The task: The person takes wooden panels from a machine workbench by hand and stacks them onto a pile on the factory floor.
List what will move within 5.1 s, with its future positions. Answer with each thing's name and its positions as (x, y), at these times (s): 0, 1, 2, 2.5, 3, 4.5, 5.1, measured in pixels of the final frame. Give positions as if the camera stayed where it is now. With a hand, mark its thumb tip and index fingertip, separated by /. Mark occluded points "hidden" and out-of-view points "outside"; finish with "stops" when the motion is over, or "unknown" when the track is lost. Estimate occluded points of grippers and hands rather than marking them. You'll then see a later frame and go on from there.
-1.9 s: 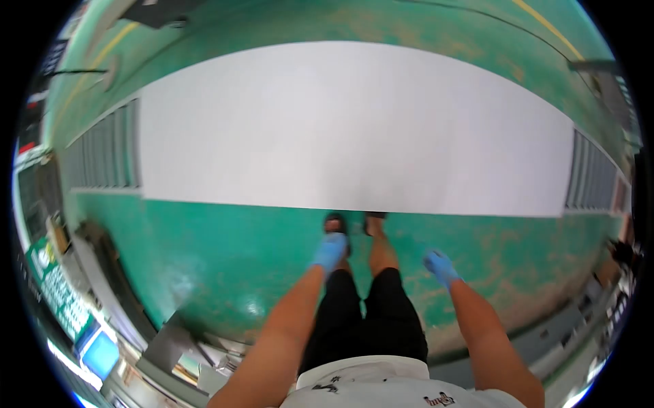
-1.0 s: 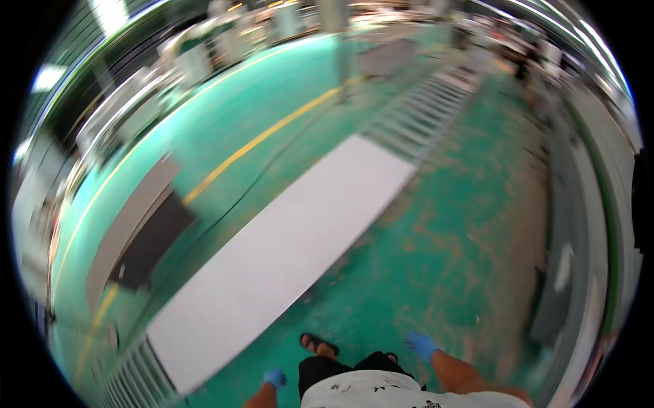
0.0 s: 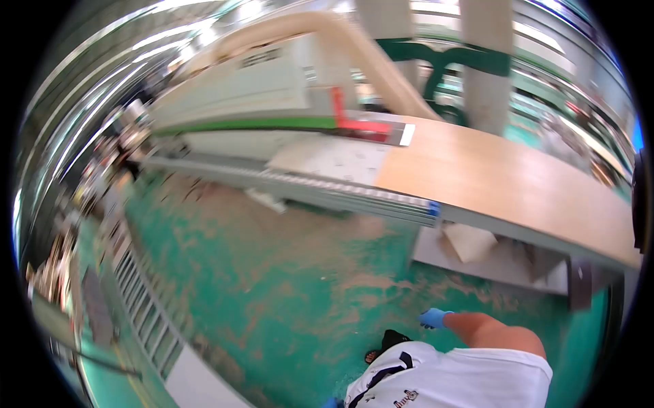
left hand: (340, 391)/(343, 394) (361, 405)/(361, 405) (373, 361)/(374, 365) (387, 306)/(384, 308) (364, 395)/(364, 396) (370, 406)/(373, 407) outside
right hand: (419, 316)/(420, 319) (479, 216)/(483, 194) (454, 209)/(453, 185) stops

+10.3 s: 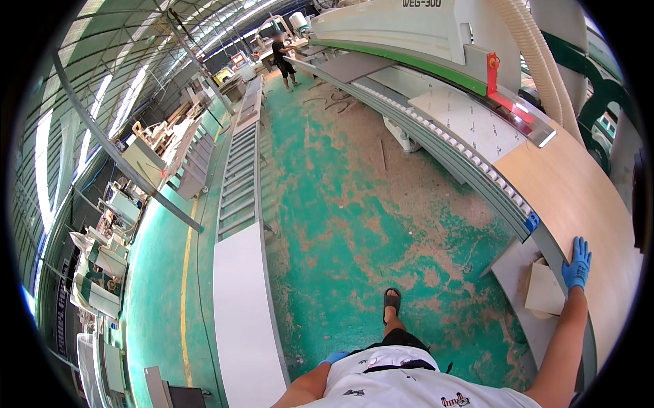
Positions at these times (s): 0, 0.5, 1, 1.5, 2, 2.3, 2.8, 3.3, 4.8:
large grey-brown panel with a groove: (353, 66) (353, 66) (353, 66) (353, 66) (353, 66) (353, 66) (353, 66) (353, 66) (576, 176)
left hand: (350, 352)/(351, 355) (350, 353)/(350, 355) (351, 352)/(351, 355) (351, 352)/(352, 356) (351, 353)/(353, 357) (350, 353)/(352, 357) (351, 354)/(353, 356) (368, 352)/(365, 353) (552, 271)/(550, 286)

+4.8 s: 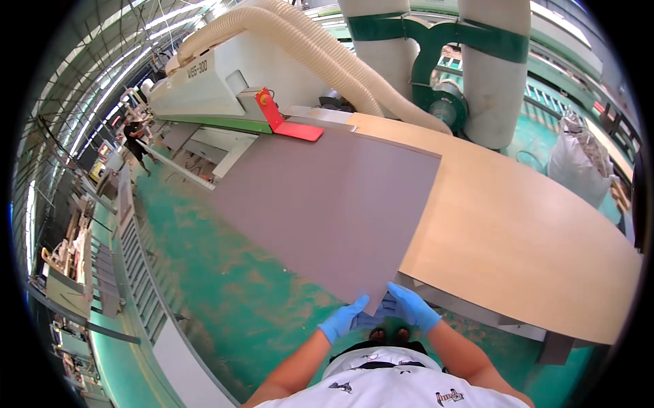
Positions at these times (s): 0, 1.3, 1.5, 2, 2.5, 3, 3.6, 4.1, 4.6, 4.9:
large grey-brown panel with a groove: (332, 204) (580, 344) hidden hidden hidden hidden hidden hidden hidden hidden
left hand: (360, 293)/(374, 299) (455, 336)/(463, 332) (496, 350)/(499, 349) (552, 334)/(550, 333) (557, 336)/(553, 339) (569, 369)/(566, 364) unknown
right hand: (389, 286)/(378, 287) (547, 397)/(543, 392) unknown

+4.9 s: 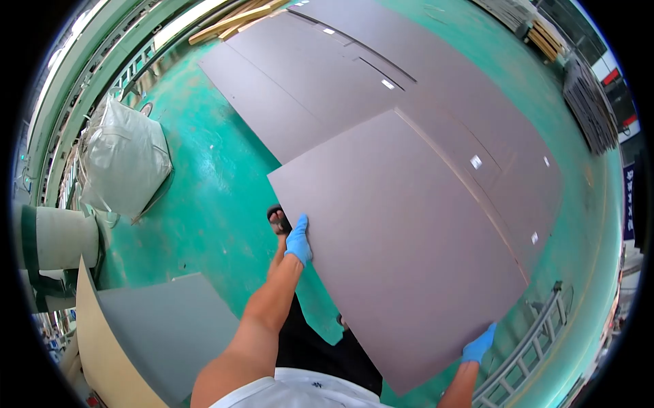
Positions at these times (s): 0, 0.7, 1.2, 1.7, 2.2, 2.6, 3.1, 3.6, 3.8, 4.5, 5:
large grey-brown panel with a groove: (393, 240) (274, 90) (254, 67) (257, 69) (253, 58) stops
grey-brown panel with drilled holes: hidden hidden hidden hidden hidden (99, 391) (99, 391) (99, 391) (99, 391) (103, 384) (112, 382)
left hand: (304, 215)/(308, 218) (242, 112)/(235, 119) (231, 86)/(224, 91) (229, 84)/(222, 91) (255, 207)/(260, 214) (261, 339)/(269, 338) outside outside outside (113, 407)/(110, 407) (116, 401)/(110, 397)
right hand: (494, 325)/(489, 321) (378, 140)/(373, 148) (321, 83)/(318, 89) (311, 75)/(309, 81) (368, 245)/(372, 251) (322, 218)/(326, 224) (122, 380)/(110, 371) (121, 382)/(110, 372) (117, 388)/(107, 379) (105, 386)/(99, 380) (108, 389)/(104, 383)

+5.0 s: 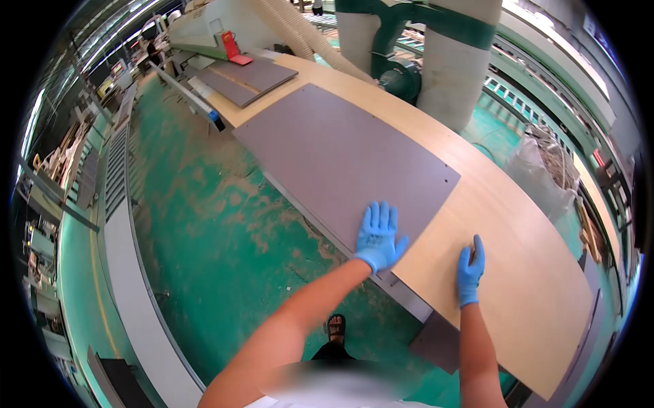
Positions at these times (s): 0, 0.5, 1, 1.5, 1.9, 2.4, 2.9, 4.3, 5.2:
grey-brown panel with drilled holes: (342, 168) (452, 314) (503, 388) hidden hidden (549, 398) (555, 385) hidden hidden
left hand: (404, 237)/(391, 208) (424, 377)/(427, 381) (440, 391)/(446, 382) outside (541, 406)/(537, 407) (540, 378)/(536, 379) (547, 363)/(542, 357) outside (323, 402)/(325, 402)
right hand: (467, 253)/(474, 243) (473, 376)/(467, 370) outside unknown

